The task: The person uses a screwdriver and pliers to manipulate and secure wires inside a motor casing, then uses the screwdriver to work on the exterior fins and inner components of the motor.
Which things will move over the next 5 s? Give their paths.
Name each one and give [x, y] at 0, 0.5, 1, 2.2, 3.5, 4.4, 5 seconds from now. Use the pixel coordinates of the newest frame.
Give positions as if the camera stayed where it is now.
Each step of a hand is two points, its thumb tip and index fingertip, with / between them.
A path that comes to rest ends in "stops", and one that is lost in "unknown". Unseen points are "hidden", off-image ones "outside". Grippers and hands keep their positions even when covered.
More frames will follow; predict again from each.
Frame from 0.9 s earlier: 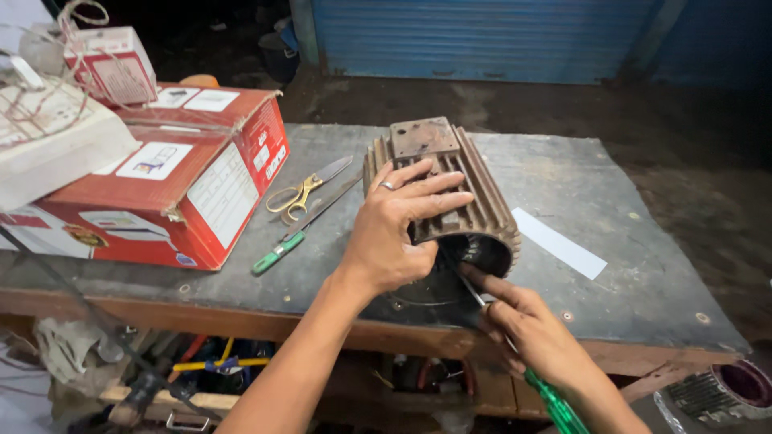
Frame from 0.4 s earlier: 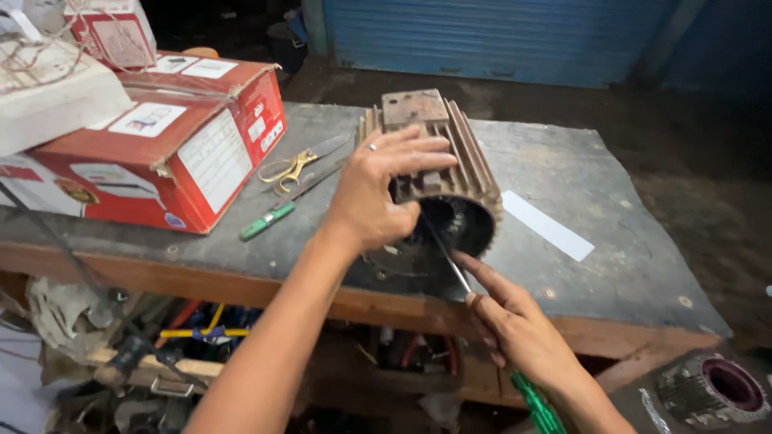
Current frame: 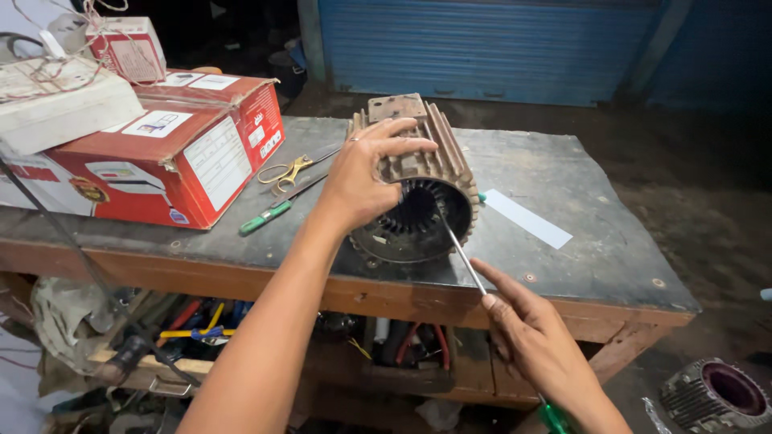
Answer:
long screwdriver with green handle: [501, 319] [506, 318] [575, 316] [526, 328] [564, 324] [550, 330] [549, 326]
right hand: [487, 298]/[476, 266] [497, 305]/[476, 257] [523, 278]/[485, 238] [469, 259]/[458, 221] [473, 253]/[461, 228] [468, 257]/[457, 228] [460, 252]/[454, 230]

